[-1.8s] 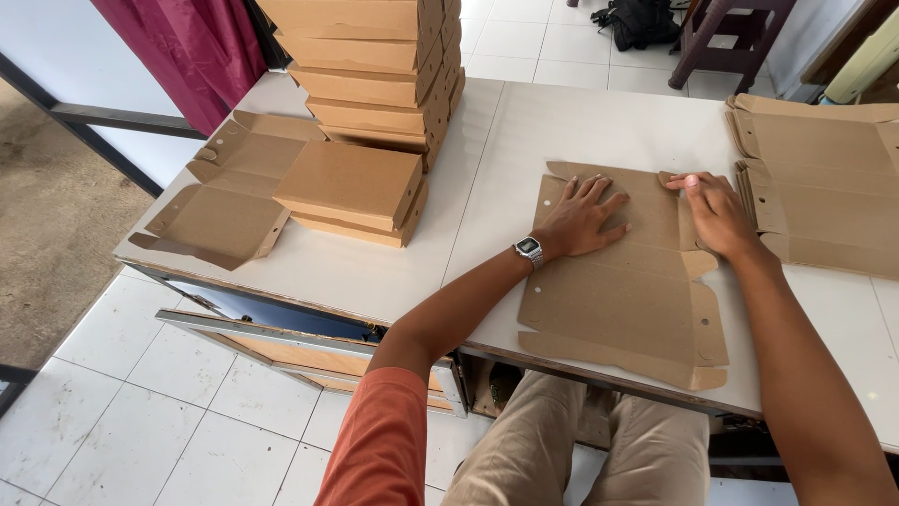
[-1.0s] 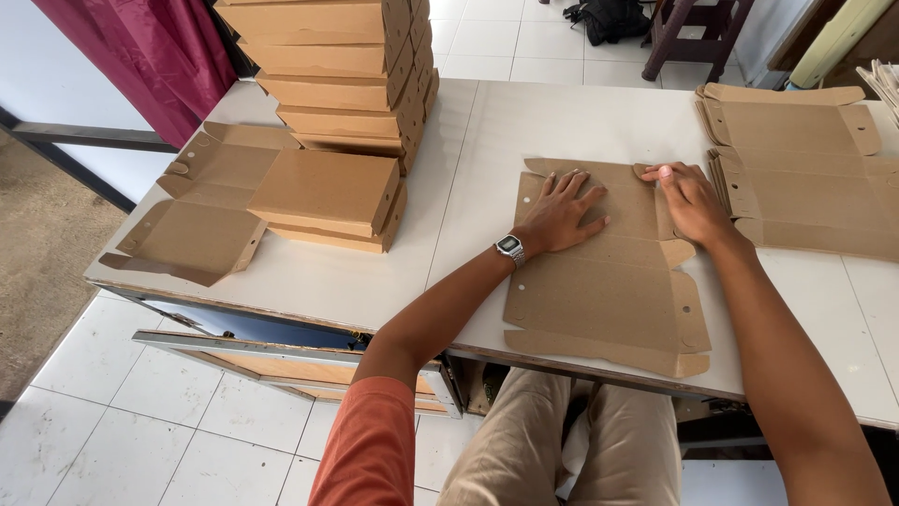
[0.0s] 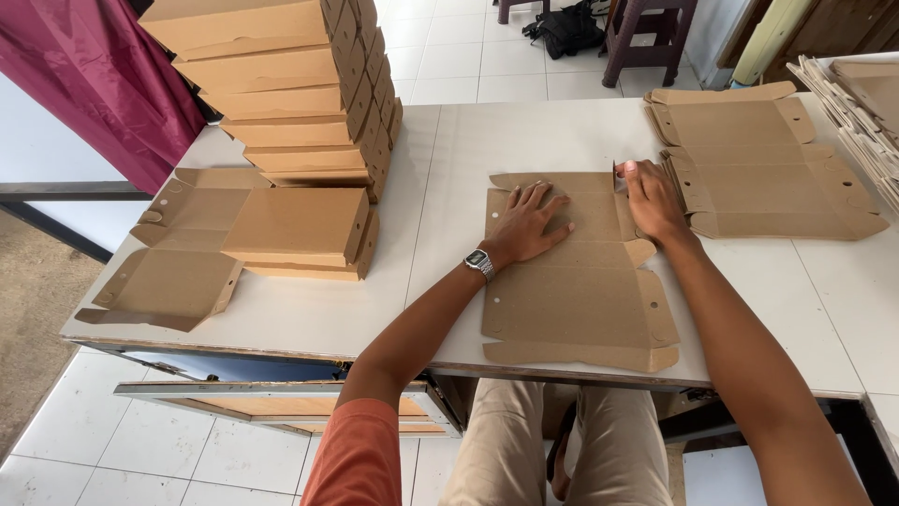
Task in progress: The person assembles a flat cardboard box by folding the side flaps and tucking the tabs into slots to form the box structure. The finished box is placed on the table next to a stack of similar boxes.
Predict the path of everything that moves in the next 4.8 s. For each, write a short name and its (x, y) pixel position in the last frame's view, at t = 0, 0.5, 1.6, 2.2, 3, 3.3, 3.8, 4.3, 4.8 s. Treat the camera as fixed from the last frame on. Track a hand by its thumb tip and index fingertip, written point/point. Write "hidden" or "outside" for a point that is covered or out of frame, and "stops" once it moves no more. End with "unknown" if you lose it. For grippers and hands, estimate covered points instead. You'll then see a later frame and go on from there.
flat brown cardboard box blank: (573, 267) (574, 266) (572, 268) (559, 253) (553, 254) (553, 250) (535, 230) (543, 217) (539, 203)
left hand: (571, 227)/(568, 200) (571, 227)/(568, 201) (571, 227)/(568, 201) (487, 181)/(466, 175) (511, 194)/(517, 189) (522, 213)/(525, 192) (486, 202)/(461, 213) (500, 241)/(493, 222) (475, 208)/(458, 201)
right hand: (631, 162)/(615, 174) (633, 160)/(615, 173) (639, 161)/(644, 180) (613, 181)/(640, 160) (591, 176)/(592, 185) (585, 205)/(588, 185) (583, 209)/(598, 175) (574, 204)/(581, 198) (578, 225)/(612, 188)

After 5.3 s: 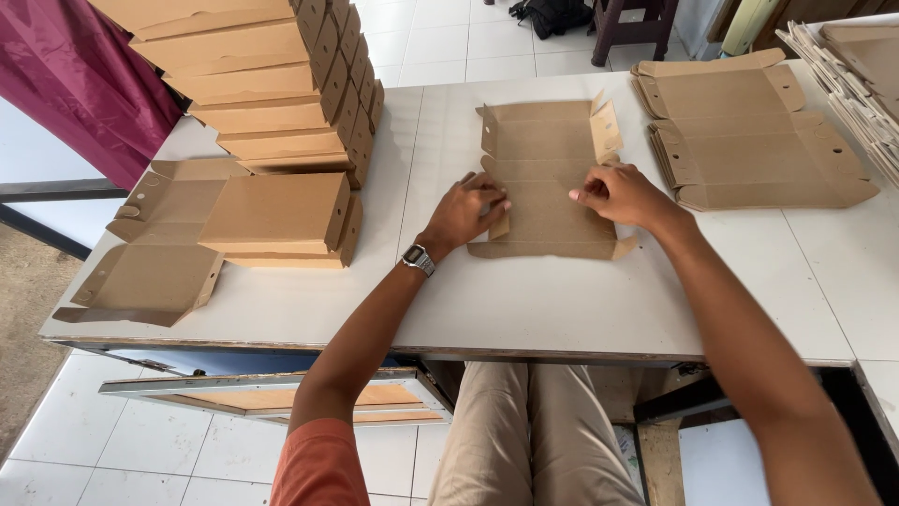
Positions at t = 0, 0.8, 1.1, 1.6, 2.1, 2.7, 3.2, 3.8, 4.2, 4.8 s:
flat brown cardboard box blank: (545, 180) (542, 176) (542, 176) (543, 172) (539, 163) (542, 169) (508, 186) (519, 196) (531, 202) (558, 200)
left hand: (507, 204)/(504, 200) (484, 241)/(498, 203) (500, 249)/(509, 199) (506, 265)/(520, 228) (505, 219)/(486, 219) (509, 225)/(530, 219) (538, 221)/(538, 216) (519, 252)/(510, 206) (526, 220)/(526, 215) (527, 242)/(533, 209)
right hand: (576, 193)/(588, 194) (609, 254)/(583, 214) (589, 254)/(576, 215) (582, 261)/(574, 236) (594, 223)/(600, 219) (587, 229)/(589, 207) (597, 220)/(590, 208) (604, 197)/(621, 187) (611, 200)/(618, 168) (651, 150)/(639, 154)

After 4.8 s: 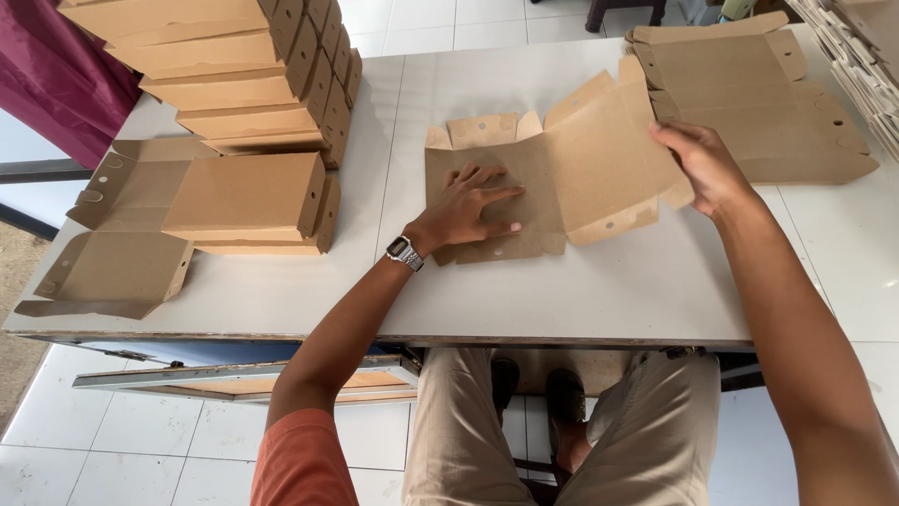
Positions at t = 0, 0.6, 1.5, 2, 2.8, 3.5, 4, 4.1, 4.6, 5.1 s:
flat brown cardboard box blank: (551, 183) (548, 222) (506, 230) (498, 236) (544, 225) (517, 188) (524, 191) (524, 191) (529, 198) (531, 198)
left hand: (517, 229)/(523, 193) (537, 221)/(533, 198) (496, 220)/(494, 203) (440, 201)/(426, 213) (539, 247)/(554, 220) (446, 180)/(406, 167) (454, 162)/(440, 147) (449, 172)/(439, 146) (441, 166)/(454, 155) (450, 171)/(439, 134)
right hand: (652, 127)/(639, 131) (605, 170)/(586, 183) (545, 238)/(533, 195) (536, 245)/(536, 197) (663, 126)/(617, 130) (602, 192)/(597, 180) stops

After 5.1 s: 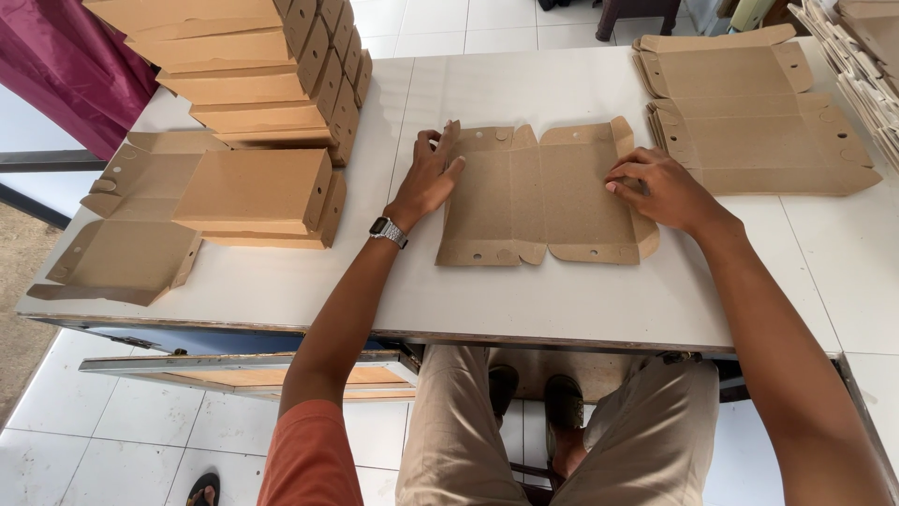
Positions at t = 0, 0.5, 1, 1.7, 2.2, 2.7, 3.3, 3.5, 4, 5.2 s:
flat brown cardboard box blank: (541, 194) (541, 195) (544, 194) (540, 197) (536, 194) (566, 205) (570, 206) (568, 204) (583, 215) (514, 203)
left hand: (461, 164)/(451, 128) (472, 159)/(473, 142) (485, 174)/(473, 144) (470, 171)/(442, 154) (439, 129)/(448, 137) (535, 211)/(542, 195) (539, 222)/(525, 180) (523, 200)/(518, 184) (491, 153)/(529, 167) (510, 205)/(485, 170)
right hand: (609, 186)/(609, 182) (609, 188)/(608, 184) (612, 189)/(611, 182) (630, 175)/(618, 172) (627, 179)/(616, 176) (620, 181)/(614, 179) (624, 184)/(630, 178) (609, 178)/(620, 187) (613, 192)/(567, 172) (626, 170)/(626, 168)

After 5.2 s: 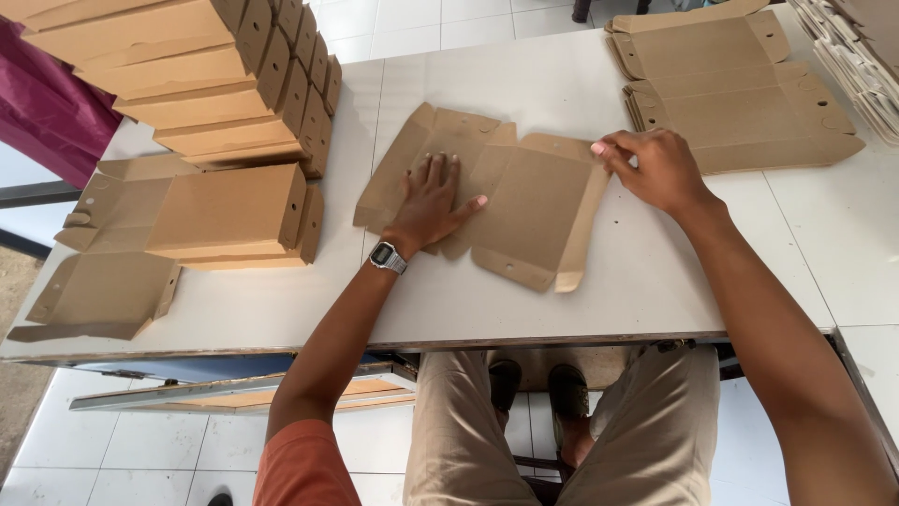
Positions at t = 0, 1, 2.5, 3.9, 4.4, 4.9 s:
flat brown cardboard box blank: (489, 194) (509, 245) (508, 207) stops
left hand: (484, 196)/(457, 162) (514, 170)/(516, 134) (464, 130)/(448, 89) (457, 128)/(449, 106) (465, 116)/(466, 114) (481, 107)/(477, 94)
right hand: (597, 150)/(599, 148) (584, 139)/(595, 121) (586, 107)/(590, 104) (588, 109)/(587, 99) (594, 94)/(581, 100) (560, 124)/(576, 115)

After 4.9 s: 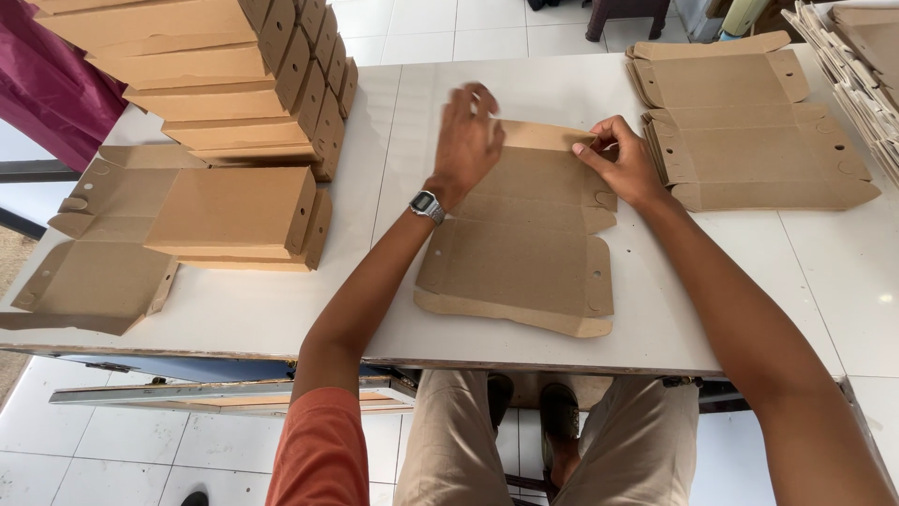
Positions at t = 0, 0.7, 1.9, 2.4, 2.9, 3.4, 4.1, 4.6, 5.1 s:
flat brown cardboard box blank: (523, 228) (479, 205) (488, 209) stops
left hand: (498, 125)/(496, 111) (597, 157)/(569, 159) (592, 148)/(592, 151) (584, 134)/(584, 132) (585, 132)/(583, 133) (588, 132)/(586, 133) (588, 143)/(585, 136) (589, 146)/(590, 137) (590, 146)/(593, 137)
right hand: (577, 148)/(594, 141) (566, 161)/(576, 138) (604, 153)/(603, 159) (596, 138)/(594, 146) (597, 138)/(596, 147) stops

